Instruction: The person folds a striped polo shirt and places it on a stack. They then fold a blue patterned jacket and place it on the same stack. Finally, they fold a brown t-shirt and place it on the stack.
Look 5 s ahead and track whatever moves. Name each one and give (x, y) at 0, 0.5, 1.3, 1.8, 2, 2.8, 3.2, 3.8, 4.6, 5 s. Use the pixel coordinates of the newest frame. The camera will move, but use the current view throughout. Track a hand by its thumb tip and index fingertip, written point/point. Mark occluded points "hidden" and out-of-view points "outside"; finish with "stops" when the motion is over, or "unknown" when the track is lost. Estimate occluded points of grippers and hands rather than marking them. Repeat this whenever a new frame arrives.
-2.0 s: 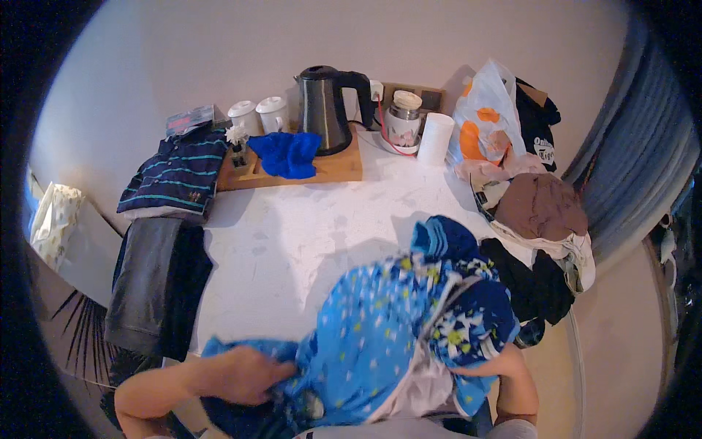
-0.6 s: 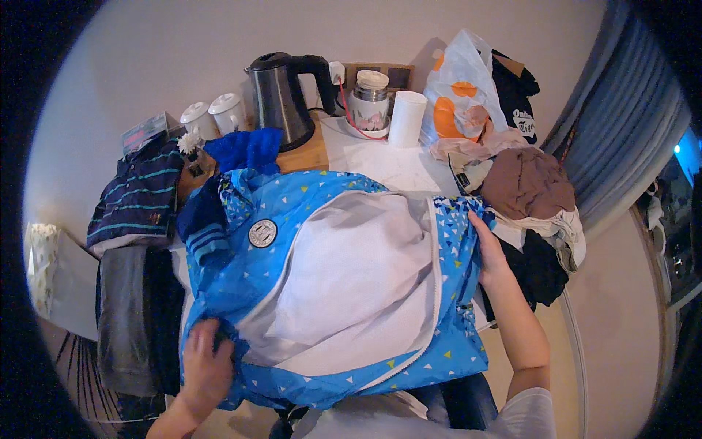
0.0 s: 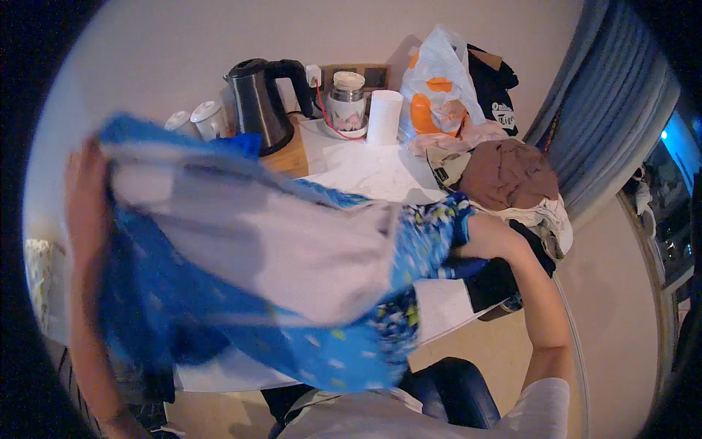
blue patterned jacket: (274, 263) (318, 245) (291, 248) (332, 240) (330, 228) (303, 230) (301, 202) (293, 229) (295, 220) (298, 233)
left hand: (94, 171)/(97, 143) (312, 263)/(304, 223) (389, 242)/(389, 248) (341, 243)/(360, 213) (335, 261)/(356, 221) (362, 275)/(371, 230) (379, 272)/(369, 262) (362, 226)/(371, 217) (394, 185)/(392, 183) (406, 182)/(404, 186)
right hand: (454, 258)/(462, 236) (435, 186)/(449, 199) (400, 253)/(391, 236) (418, 258)/(397, 221) (445, 259)/(397, 198) (379, 213)/(372, 155) (483, 61)/(483, 39) (424, 167)/(429, 170) (428, 163)/(428, 179) (471, 152)/(469, 170)

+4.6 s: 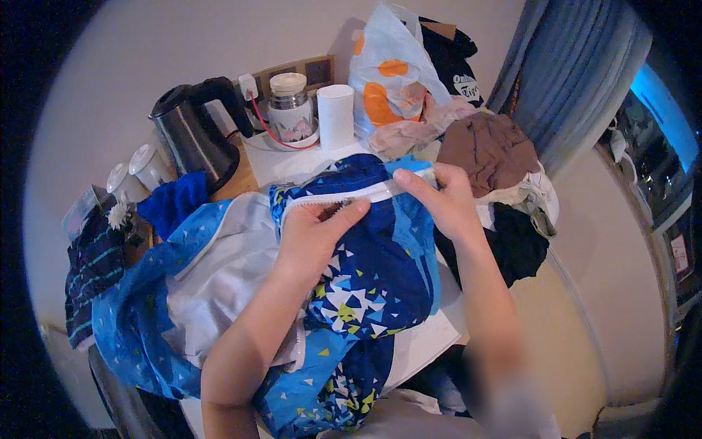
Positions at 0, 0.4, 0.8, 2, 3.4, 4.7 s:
blue patterned jacket: (263, 269) (271, 281) (293, 287) (235, 297) (283, 307) (286, 310)
left hand: (365, 206)/(363, 199) (379, 201)/(378, 201) (307, 211)/(312, 218) (307, 288)/(316, 282) (243, 296)/(237, 270) (250, 303)/(233, 284)
right hand: (400, 171)/(403, 187) (449, 148)/(450, 169) (502, 128)/(493, 147) (315, 290)/(331, 281) (454, 158)/(458, 177) (450, 157)/(459, 178)

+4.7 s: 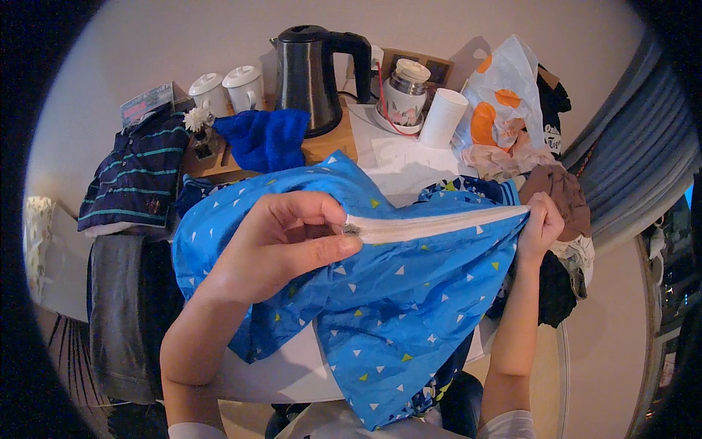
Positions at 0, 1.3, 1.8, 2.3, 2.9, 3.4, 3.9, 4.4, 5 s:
blue patterned jacket: (362, 274) (367, 275) (368, 275) (376, 259) (341, 283) (353, 288) (347, 309) (350, 330) (329, 226)
left hand: (357, 253)/(345, 228) (357, 226)/(365, 231) (371, 243)/(362, 258) (373, 272)/(366, 223) (138, 176)/(148, 117) (256, 274)/(264, 168) (273, 317)/(314, 222) (260, 321)/(278, 282) (198, 261)/(236, 259)
right hand: (536, 194)/(536, 214) (535, 195)/(533, 212) (535, 194)/(536, 215) (536, 192)/(535, 215) (451, 257)/(460, 236) (451, 296)/(436, 211) (447, 351)/(414, 284) (455, 337)/(443, 316) (442, 269)/(449, 255)

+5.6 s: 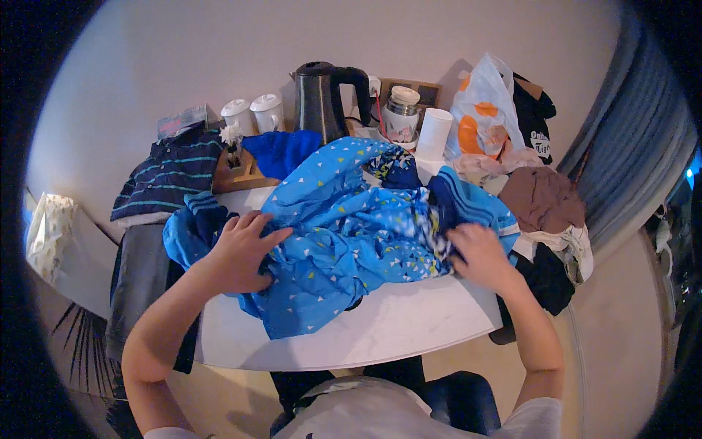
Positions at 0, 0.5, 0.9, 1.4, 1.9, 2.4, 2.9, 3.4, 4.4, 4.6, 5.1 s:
blue patterned jacket: (346, 230) (350, 245) (353, 242) (357, 254) (359, 254) (375, 211) (373, 239) (398, 237) (353, 279) (349, 272) (352, 256)
left hand: (263, 271)/(287, 230) (224, 301)/(243, 286) (340, 303)/(359, 266) (305, 195)/(289, 161) (277, 190)/(275, 173) (229, 145)/(236, 128) (293, 211)/(300, 170) (329, 374)/(362, 327) (316, 229)/(321, 199) (328, 235)/(324, 204) (328, 239)/(330, 210)
right hand: (456, 261)/(450, 232) (492, 269)/(496, 246) (415, 227)/(419, 205) (459, 200)/(476, 186) (443, 200)/(454, 191) (604, 132)/(605, 134) (514, 193)/(516, 192) (516, 269)/(519, 275) (351, 263)/(344, 220) (342, 251)/(338, 215) (361, 187)/(368, 173)

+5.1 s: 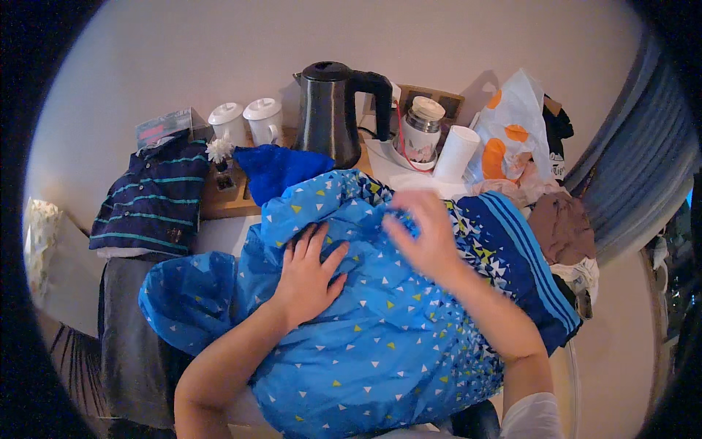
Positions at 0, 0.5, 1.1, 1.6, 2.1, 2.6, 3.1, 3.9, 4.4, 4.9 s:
blue patterned jacket: (373, 302) (375, 301) (366, 306) (363, 309) (357, 302) (350, 315) (346, 324) (343, 327) (372, 303) (376, 299)
left hand: (343, 277)/(346, 244) (348, 280)/(346, 245) (351, 280)/(346, 248) (304, 229)/(272, 194) (292, 225)/(267, 189) (294, 231)/(283, 195) (161, 289)/(151, 274) (213, 269)/(212, 222) (367, 247)/(367, 206) (368, 251)/(370, 211)
right hand: (387, 224)/(396, 207) (427, 156)/(425, 148) (314, 182)/(304, 163) (317, 201)/(314, 171) (344, 178)/(346, 158) (318, 262)/(322, 251) (308, 269)/(320, 254) (345, 253)/(353, 234) (473, 222)/(483, 213) (500, 209)/(500, 200)

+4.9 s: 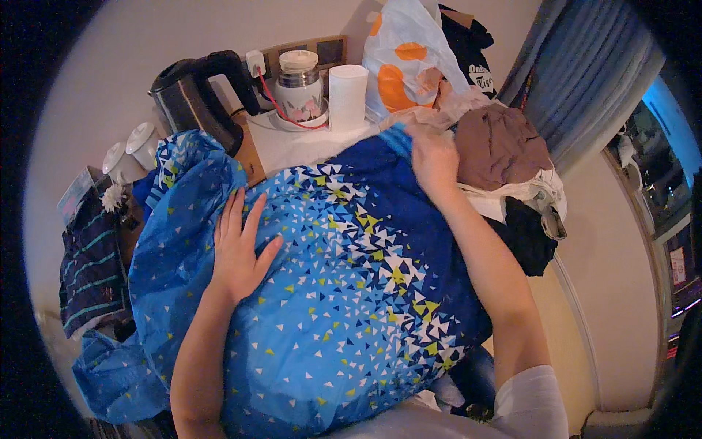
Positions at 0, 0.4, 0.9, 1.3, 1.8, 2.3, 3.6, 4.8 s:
blue patterned jacket: (302, 285) (311, 286) (339, 286) (345, 284) (333, 292) (314, 278) (293, 307) (310, 315)
left hand: (274, 239)/(260, 196) (274, 240)/(260, 199) (314, 287)/(300, 240) (310, 284)/(298, 234) (318, 284)/(304, 234) (327, 288)/(311, 238) (282, 241)/(265, 207) outside
right hand: (415, 141)/(413, 131) (456, 147)/(466, 125) (505, 287)/(516, 288) (538, 276)/(544, 279) (441, 196)/(450, 195) (433, 168)/(444, 169) (360, 266)/(345, 225) (515, 298)/(525, 286)

